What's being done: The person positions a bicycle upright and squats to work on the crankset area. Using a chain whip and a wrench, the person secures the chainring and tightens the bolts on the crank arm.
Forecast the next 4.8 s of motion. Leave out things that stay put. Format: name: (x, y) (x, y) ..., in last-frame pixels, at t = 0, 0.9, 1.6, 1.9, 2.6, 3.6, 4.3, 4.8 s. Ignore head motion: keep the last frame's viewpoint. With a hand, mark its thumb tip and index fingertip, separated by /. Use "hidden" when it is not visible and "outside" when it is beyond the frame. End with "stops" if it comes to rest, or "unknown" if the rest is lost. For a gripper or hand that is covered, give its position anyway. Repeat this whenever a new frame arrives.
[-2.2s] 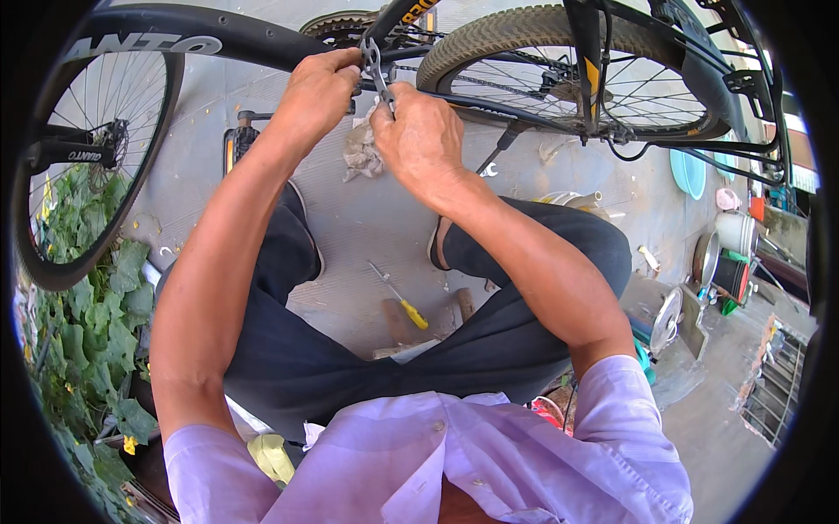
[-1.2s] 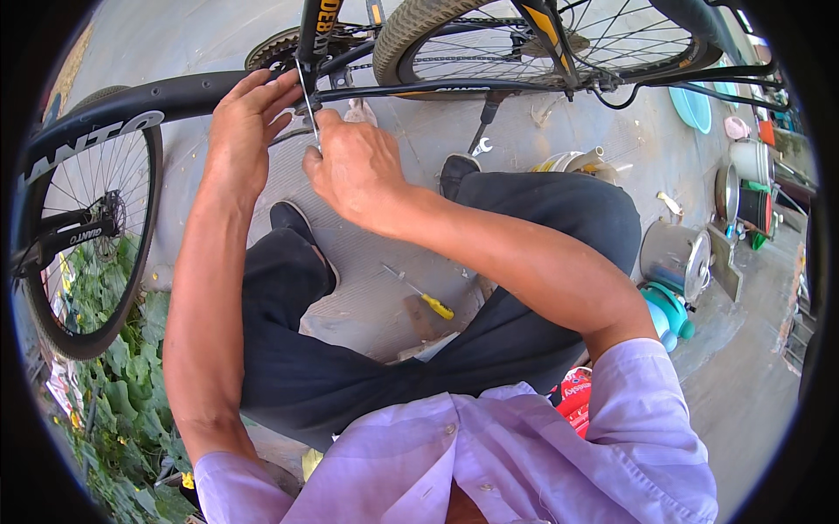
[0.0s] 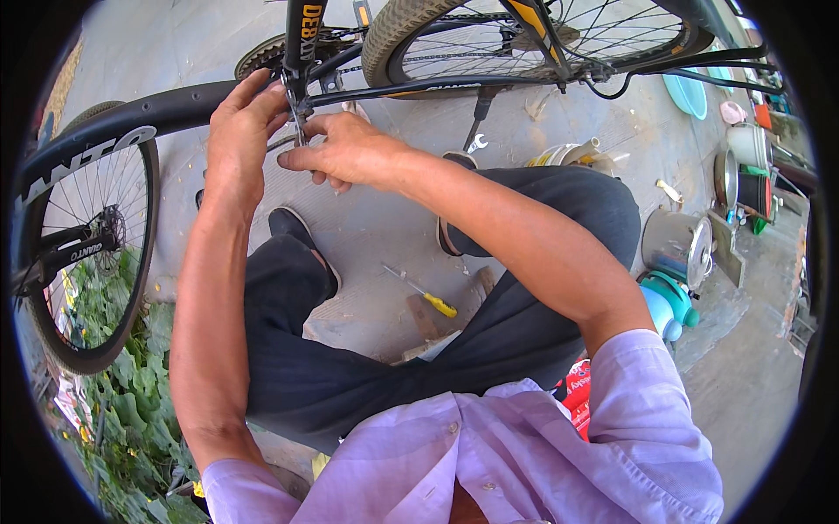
flat silver multi-hole wrench: (296, 111) (297, 109) (294, 103) (302, 108) (294, 107) (297, 101) (294, 104) (295, 82)
left hand: (278, 84)/(266, 74) (276, 85)/(268, 74) (270, 81)/(271, 75) (269, 84)/(271, 76) (266, 79)/(269, 73) (275, 79)/(273, 68) (269, 79)/(270, 69) (260, 71)/(264, 67)
right hand: (278, 159)/(304, 160) (279, 159)/(309, 157) (280, 139)/(318, 157) (285, 160)/(311, 152) (280, 157)/(307, 156) (282, 91)/(304, 128) (274, 98)/(292, 132) (274, 103)/(291, 141)

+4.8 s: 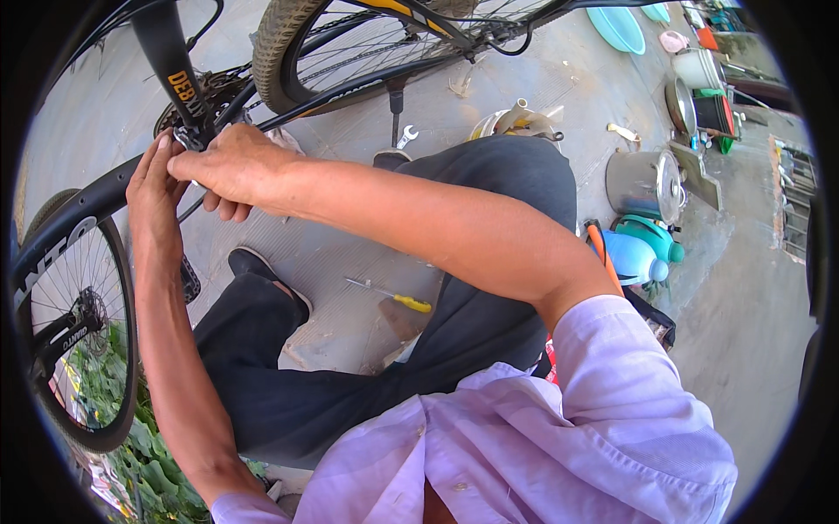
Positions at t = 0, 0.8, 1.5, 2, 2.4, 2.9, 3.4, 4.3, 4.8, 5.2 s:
flat silver multi-hole wrench: (191, 143) (185, 149) (194, 163) (197, 163) (195, 155) (203, 165) (195, 158) (202, 166) stops
right hand: (176, 170)/(205, 196) (175, 173)/(203, 201) (192, 200)/(220, 214) (194, 194)/(225, 204) (186, 186)/(221, 206) (202, 203)/(230, 197) (189, 190)/(222, 209) (195, 204)/(230, 202) (203, 210)/(232, 191) (198, 209)/(226, 205)

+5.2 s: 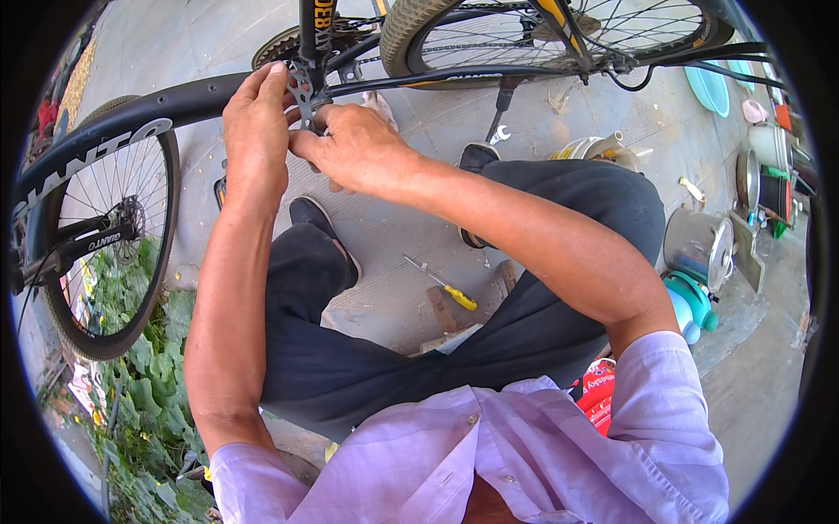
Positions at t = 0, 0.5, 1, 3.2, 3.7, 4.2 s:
flat silver multi-hole wrench: (304, 102) (382, 73) (663, 137) (545, 84) (542, 83) (534, 88)
left hand: (277, 67)/(281, 69) (290, 63)/(288, 59) outside outside unknown
right hand: (296, 144)/(323, 148) (400, 115)/(395, 111) (665, 132)/(647, 132) (551, 95)/(546, 92) (543, 92)/(545, 93) (537, 99)/(543, 96)

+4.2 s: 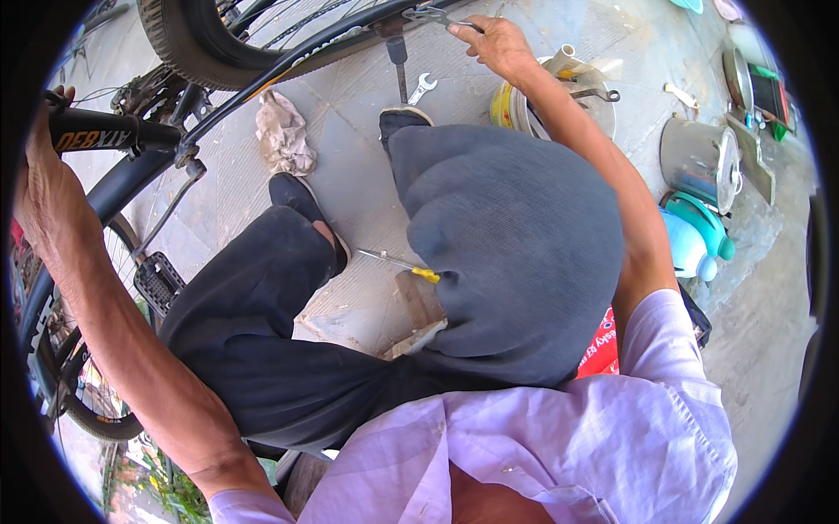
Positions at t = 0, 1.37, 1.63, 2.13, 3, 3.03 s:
flat silver multi-hole wrench: (443, 18) (448, 49) (472, 34) (453, 8) outside outside
right hand: (448, 31)/(460, 25) (460, 71)/(462, 78) (485, 71)/(478, 62) (490, 69)/(472, 43) (415, 91)/outside (388, 90)/outside

